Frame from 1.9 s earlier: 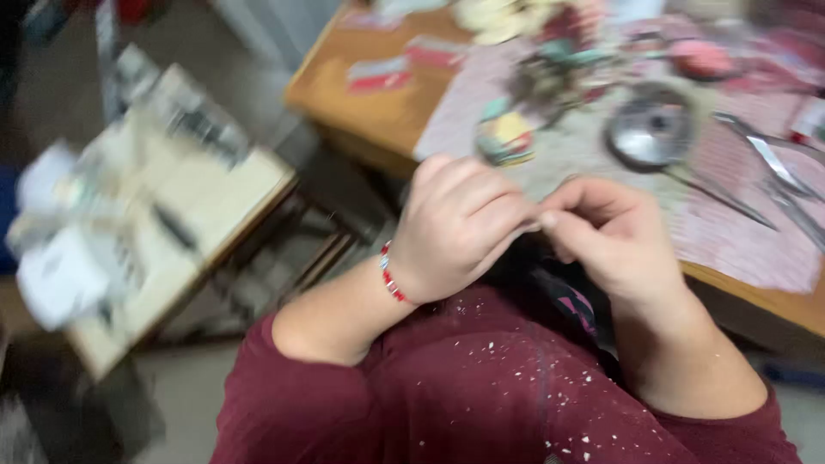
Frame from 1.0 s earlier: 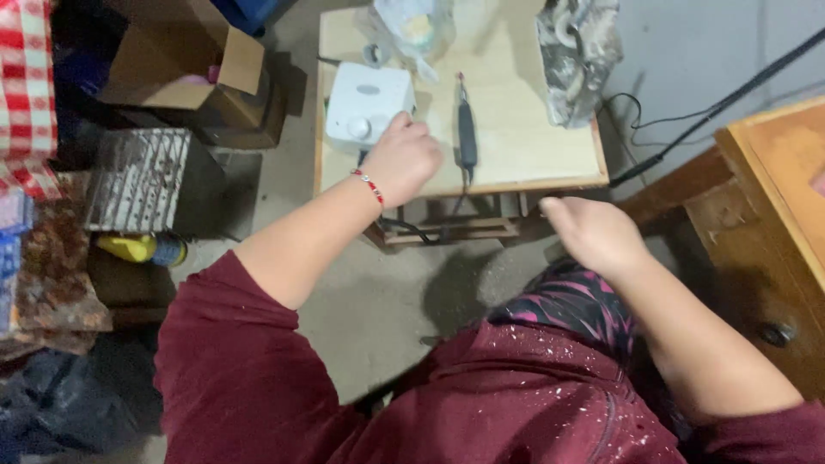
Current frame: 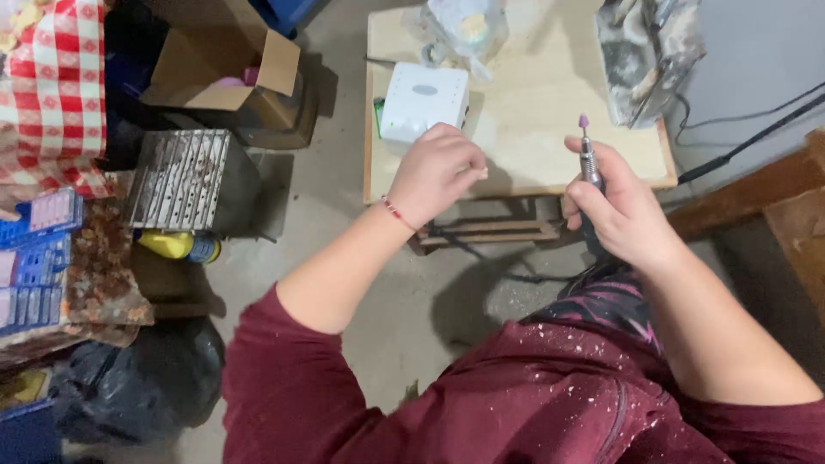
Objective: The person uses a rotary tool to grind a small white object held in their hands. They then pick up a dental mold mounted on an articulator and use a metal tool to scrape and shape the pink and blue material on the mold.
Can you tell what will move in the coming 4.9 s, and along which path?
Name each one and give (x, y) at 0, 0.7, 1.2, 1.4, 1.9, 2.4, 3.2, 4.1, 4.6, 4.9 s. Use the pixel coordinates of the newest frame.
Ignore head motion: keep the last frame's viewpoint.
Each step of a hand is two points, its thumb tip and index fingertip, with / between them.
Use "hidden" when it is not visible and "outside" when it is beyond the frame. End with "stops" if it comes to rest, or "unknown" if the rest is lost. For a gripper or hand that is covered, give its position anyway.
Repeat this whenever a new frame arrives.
rotary tool handpiece with purple bit: (590, 178) (508, 261) stops
small white artificial tooth: (483, 173) (455, 264) (455, 258) (458, 256) (469, 255) (470, 256) (473, 253) stops
left hand: (488, 174)/(480, 173) (461, 267)/(455, 259) (460, 260)/(454, 256) (463, 258)/(458, 255) (474, 258)/(466, 255) (478, 257)/(469, 255) (479, 255)/(470, 256) stops
right hand: (576, 185)/(568, 152) (462, 274)/(504, 269) (465, 270)/(498, 265) (469, 266)/(499, 264) (478, 263)/(506, 264) (478, 262)/(507, 264) (481, 262)/(511, 263) (486, 266)/(521, 261) stops

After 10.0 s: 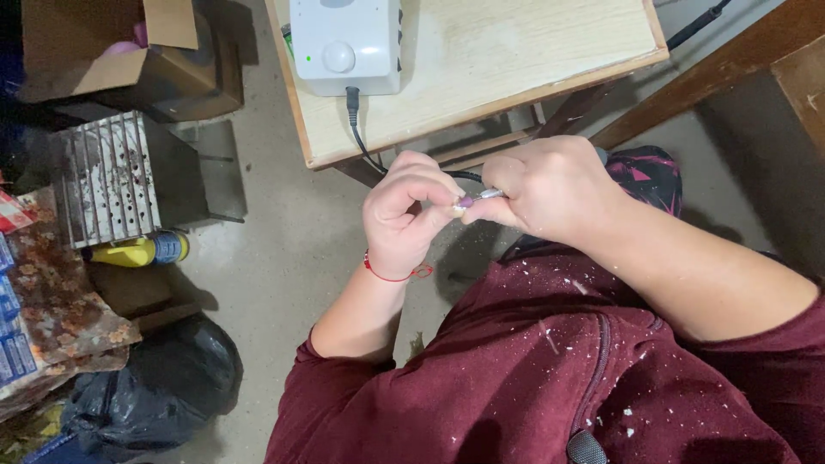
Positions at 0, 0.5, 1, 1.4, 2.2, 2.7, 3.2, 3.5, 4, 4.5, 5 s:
rotary tool handpiece with purple bit: (492, 193) (488, 192) (504, 181) (515, 168) (518, 175) (529, 162) (531, 189) (527, 209) (499, 206) stops
small white artificial tooth: (459, 208) (455, 208) (454, 201) (468, 193) (473, 193) (479, 181) (466, 188) (461, 190) (463, 222) (466, 220) (469, 216)
left hand: (463, 203)/(455, 206) (462, 203)/(455, 205) (457, 196)/(450, 200) (464, 190)/(467, 192) (468, 192)/(469, 194) (477, 189)/(477, 181) (469, 184)/(453, 179) (465, 188)/(443, 181) (468, 222)/(415, 219) (469, 219)/(417, 210) (467, 214)/(419, 206)
right hand: (465, 208)/(508, 190) (461, 211)/(500, 193) (467, 193)/(490, 190) (475, 198)/(479, 196) (487, 193)/(490, 198) (483, 186)/(486, 180) (481, 189)/(466, 184) (483, 193)/(465, 189) (466, 237)/(501, 205) (468, 231)/(499, 204) (474, 225)/(499, 204)

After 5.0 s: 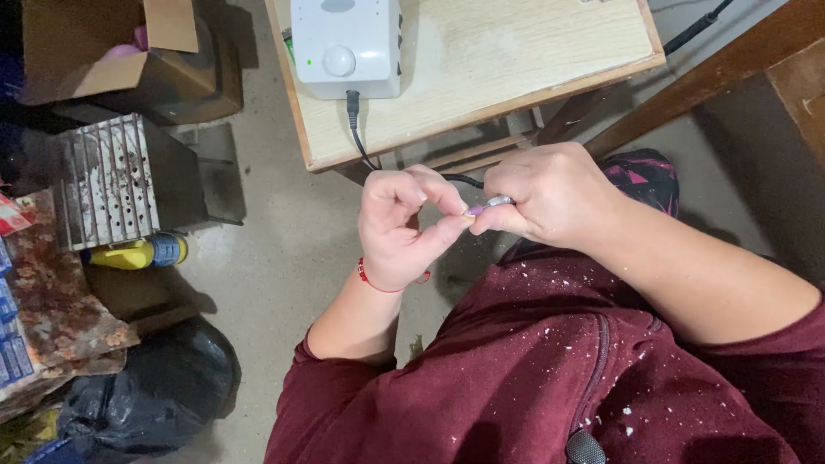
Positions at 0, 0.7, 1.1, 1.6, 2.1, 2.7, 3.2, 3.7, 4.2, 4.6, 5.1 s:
right hand: (473, 225)/(498, 205) (472, 216)/(513, 194) (473, 216)/(513, 192) (471, 216)/(510, 191) (470, 222)/(509, 193) (469, 225)/(506, 195) (474, 226)/(507, 194) (472, 217)/(512, 188) (473, 214)/(516, 185) (476, 223)/(507, 187) (479, 221)/(506, 189)

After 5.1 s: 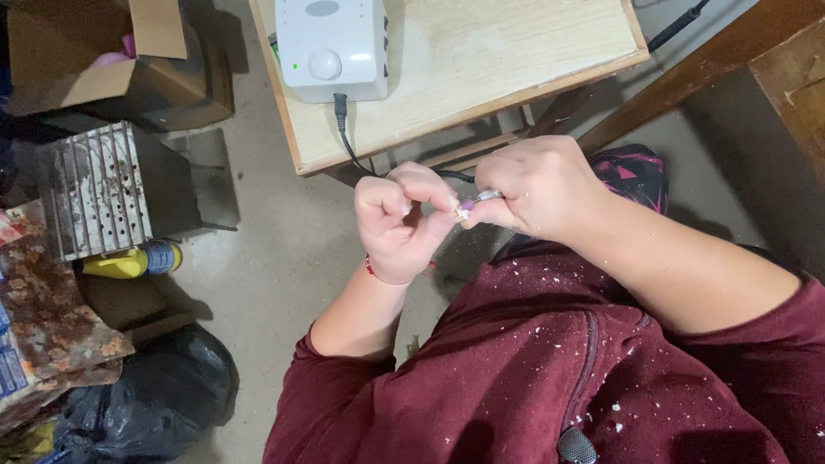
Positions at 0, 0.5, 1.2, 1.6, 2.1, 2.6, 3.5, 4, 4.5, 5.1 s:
rotary tool handpiece with purple bit: (490, 195) (488, 194) (504, 180) (505, 174) (507, 180) (511, 163) (509, 166) (508, 140) (519, 94) (481, 48)
small white artificial tooth: (463, 213) (460, 211) (461, 187) (467, 184) (469, 186) (465, 190) (469, 187) (404, 149) hidden hidden
left hand: (463, 210)/(406, 220) (461, 206)/(403, 216) (457, 183)/(438, 187) (463, 192)/(467, 181) (458, 188)/(468, 180) (453, 190)/(464, 180) (463, 184)/(464, 183) (403, 140)/(400, 147) (372, 104)/(391, 84) (417, 76)/(409, 78)
right hand: (468, 222)/(494, 189) (466, 224)/(493, 190) (471, 185)/(472, 187) (475, 188)/(487, 196) (474, 185)/(478, 193) (476, 187)/(483, 199) (479, 193)/(477, 192) (496, 146)/(492, 146) (508, 108)/(490, 122) (468, 17)/(459, 15)

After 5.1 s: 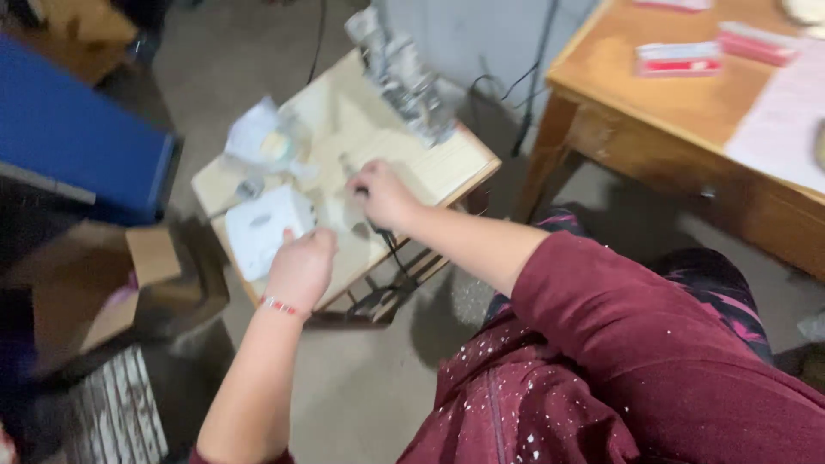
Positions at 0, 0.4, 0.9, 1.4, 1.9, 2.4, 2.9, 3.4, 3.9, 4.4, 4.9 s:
rotary tool handpiece with purple bit: (371, 209) (442, 205) (442, 205) (442, 205) (442, 205) hidden hidden hidden hidden hidden hidden
left hand: (334, 243)/(330, 246) (630, 304)/(626, 295) (820, 230)/(798, 217) outside outside outside outside outside outside outside outside
right hand: (357, 191)/(352, 192) (518, 251)/(507, 246) outside outside outside outside outside outside outside outside outside

